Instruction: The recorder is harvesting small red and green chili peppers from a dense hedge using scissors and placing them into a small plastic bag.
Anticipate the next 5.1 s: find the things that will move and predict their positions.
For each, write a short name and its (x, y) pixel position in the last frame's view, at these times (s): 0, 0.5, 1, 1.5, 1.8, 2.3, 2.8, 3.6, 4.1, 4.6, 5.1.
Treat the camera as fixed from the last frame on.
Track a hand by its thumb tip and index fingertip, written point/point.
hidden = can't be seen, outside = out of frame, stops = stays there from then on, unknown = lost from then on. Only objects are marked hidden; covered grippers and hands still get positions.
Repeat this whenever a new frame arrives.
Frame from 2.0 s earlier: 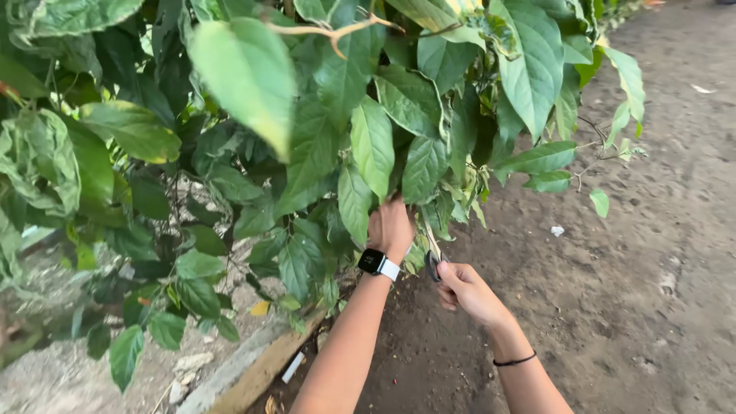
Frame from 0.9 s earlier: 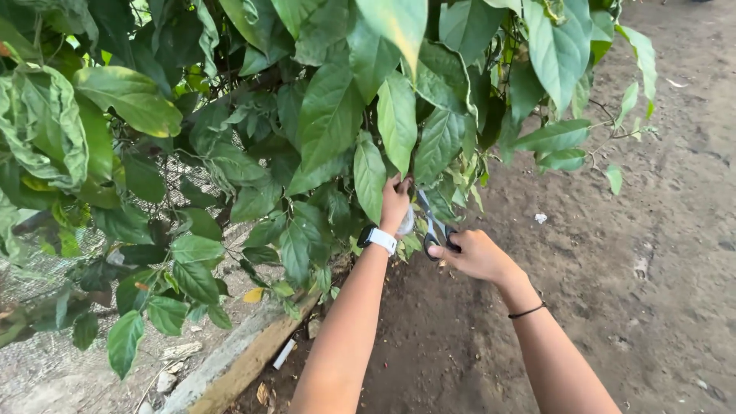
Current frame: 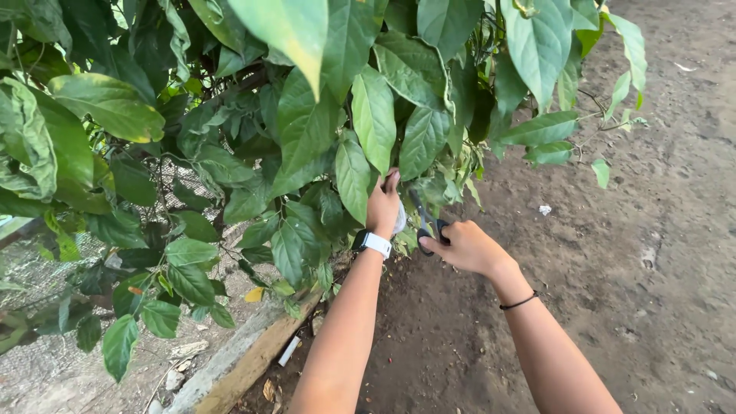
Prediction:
black-handled scissors: (428, 223) (425, 223) (432, 243) (441, 290) (411, 308) (369, 354) (338, 390) (297, 385) (290, 412) (320, 385) (314, 328)
small clear plastic bag: (399, 219) (401, 223) (408, 269) (426, 355) (407, 357) (391, 406) outside outside outside outside outside
small red pepper: hidden hidden hidden (417, 293) (391, 328) hidden hidden hidden hidden hidden hidden
left hand: (396, 173)/(394, 171) (397, 180)/(397, 178) (402, 217)/(399, 214) (413, 300)/(412, 294) (384, 331)/(384, 323) (368, 387)/(371, 376) outside outside outside outside (262, 374)/(237, 407)
right hand: (422, 242)/(450, 249) (420, 239)/(446, 249) (435, 268)/(441, 272) (420, 295)/(414, 288) (404, 324)/(397, 319) (387, 362)/(385, 352) (357, 394)/(350, 385) (300, 413)/(292, 409) outside (325, 405)/(315, 410) (305, 357)/(324, 374)

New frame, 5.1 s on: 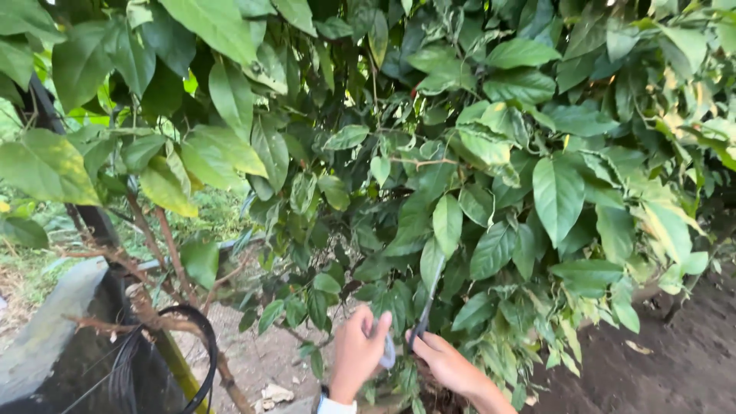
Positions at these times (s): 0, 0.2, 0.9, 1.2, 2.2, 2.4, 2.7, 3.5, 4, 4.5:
black-handled scissors: (423, 317) (405, 281) (425, 156) (458, 130) (450, 121) (451, 121) (435, 116) (423, 113) (429, 120) (442, 176)
small clear plastic bag: (386, 348) (370, 293) (399, 170) (421, 134) (394, 104) (399, 105) (407, 108) (403, 107) (401, 109) (395, 223)
small red pepper: (414, 92) (414, 92) (414, 92) (414, 92) (437, 69) hidden hidden hidden hidden (383, 167)
left hand: (388, 315)/(367, 330) (377, 259)/(364, 265) (407, 132)/(403, 136) (427, 91)/(425, 94) (445, 80)/(439, 83) (440, 73)/(437, 72) (419, 68)/(415, 68) (413, 62)/(409, 67) (408, 63)/(404, 69) (400, 177)/(402, 176)
right hand: (411, 332)/(418, 356) (403, 304)/(408, 326) (426, 178)/(426, 198) (455, 145)/(459, 170) (450, 135)/(452, 160) (452, 138)/(453, 159) (424, 142)/(446, 161) (412, 137)/(446, 144) (424, 139)/(447, 143) (427, 200)/(421, 202)

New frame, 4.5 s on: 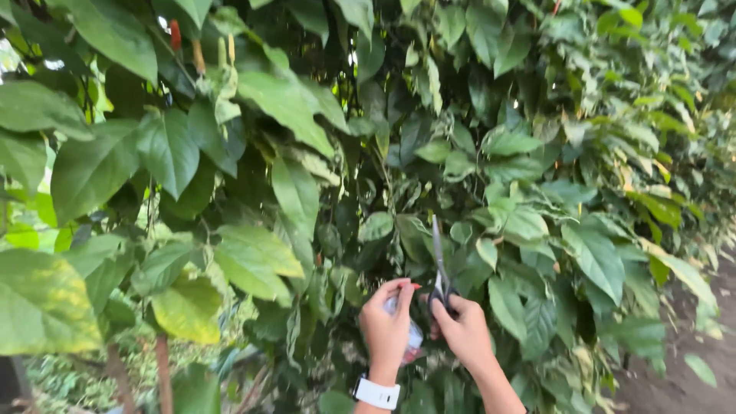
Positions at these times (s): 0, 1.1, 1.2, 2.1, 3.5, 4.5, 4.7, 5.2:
black-handled scissors: (440, 277) outside outside outside outside outside outside outside
small clear plastic bag: (411, 337) outside outside outside outside hidden hidden hidden
small red pepper: (415, 286) outside outside hidden hidden hidden hidden hidden
left hand: (408, 286)/(407, 284) outside outside outside outside outside outside outside
right hand: (432, 304)/(424, 306) outside outside outside outside outside outside outside

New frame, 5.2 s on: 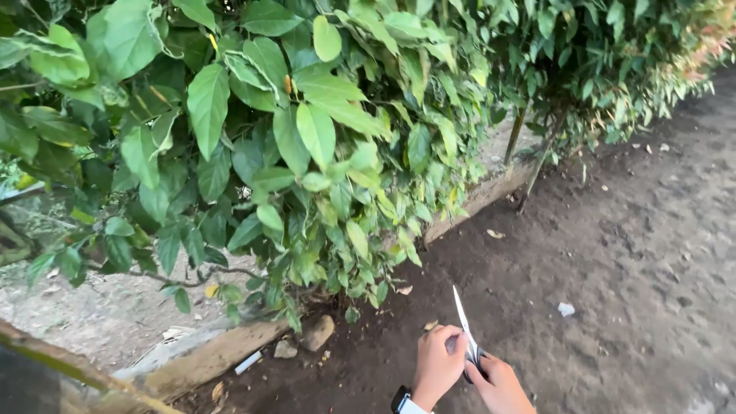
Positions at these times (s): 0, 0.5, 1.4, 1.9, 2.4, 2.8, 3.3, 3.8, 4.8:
black-handled scissors: (469, 339) (441, 271) (458, 176) (444, 155) (428, 126) (392, 86) (370, 75) (369, 73) (380, 82)
small clear plastic bag: hidden hidden (432, 184) (428, 168) (407, 143) (369, 106) (344, 101) (342, 95) (339, 98)
small red pepper: hidden hidden (423, 29) (423, 29) (423, 29) (423, 29) (423, 29) (422, 22) (418, 15)
left hand: (464, 335)/(461, 336) (430, 258)/(427, 260) (423, 168)/(423, 176) (421, 151)/(420, 155) (396, 125)/(391, 126) (358, 83)/(351, 86) (334, 74)/(332, 58) (340, 70)/(334, 61) (334, 59)/(327, 55)
right hand: (468, 366)/(470, 368) (441, 291)/(446, 297) (468, 185)/(473, 197) (453, 164)/(457, 175) (438, 137)/(440, 144) (405, 95)/(412, 100) (380, 78)/(390, 79) (378, 76)/(389, 79) (386, 81)/(394, 76)

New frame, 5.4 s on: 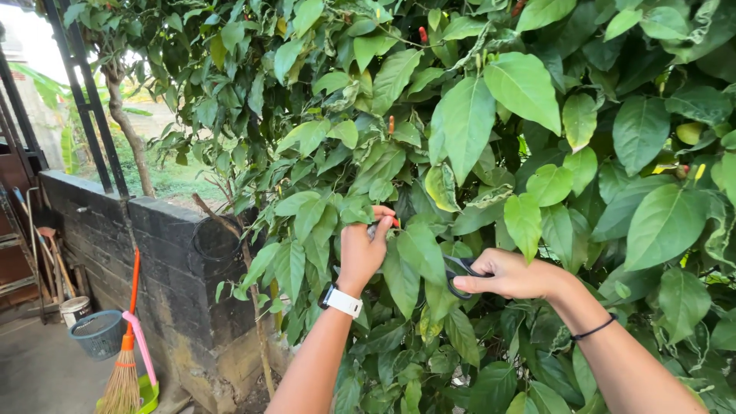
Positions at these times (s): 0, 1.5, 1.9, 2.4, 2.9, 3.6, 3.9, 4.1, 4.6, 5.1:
black-handled scissors: (455, 271) (542, 389) outside outside outside outside outside outside outside outside
small clear plastic bag: (373, 233) outside outside outside outside outside outside outside outside outside
small red pepper: (396, 222) (531, 395) outside outside hidden hidden hidden hidden hidden hidden
left hand: (389, 218)/(390, 213) (503, 394)/(503, 389) outside outside outside outside outside outside outside (619, 392)/(609, 399)
right hand: (458, 285)/(498, 287) (524, 395)/(513, 381) outside outside outside outside outside outside outside outside

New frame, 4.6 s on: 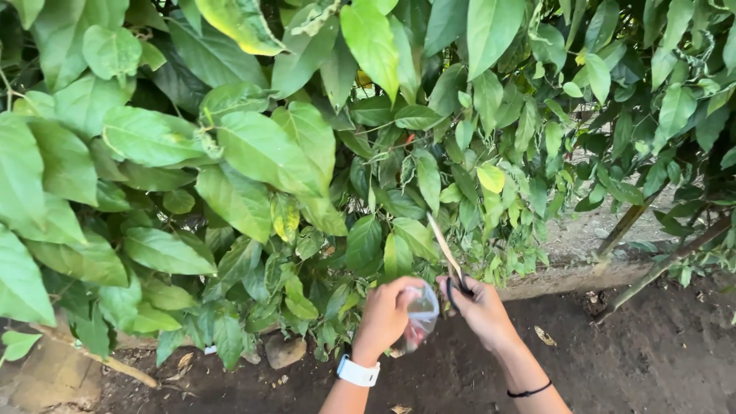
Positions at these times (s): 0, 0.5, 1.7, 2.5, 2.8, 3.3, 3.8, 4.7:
black-handled scissors: (453, 269) (454, 223) (411, 171) (402, 150) (401, 150) (419, 181) (414, 261) (296, 357)
small clear plastic bag: (419, 315) (396, 263) (366, 158) (359, 166) (361, 166) (375, 215) (387, 321) (282, 409)
small red pepper: (411, 139) (411, 139) (382, 110) hidden hidden (407, 146) (407, 281) outside
left hand: (412, 291)/(421, 283) (403, 202)/(397, 210) (377, 119)/(373, 116) (370, 113)/(364, 112) (374, 116)/(367, 115) (378, 160)/(375, 160) (387, 281)/(384, 277) (257, 365)/(253, 362)
right hand: (447, 290)/(438, 283) (447, 234)/(455, 262) (415, 189)/(432, 208) (402, 172)/(433, 183) (399, 173)/(430, 184) (416, 199)/(418, 216) (399, 281)/(390, 275) (279, 369)/(274, 366)

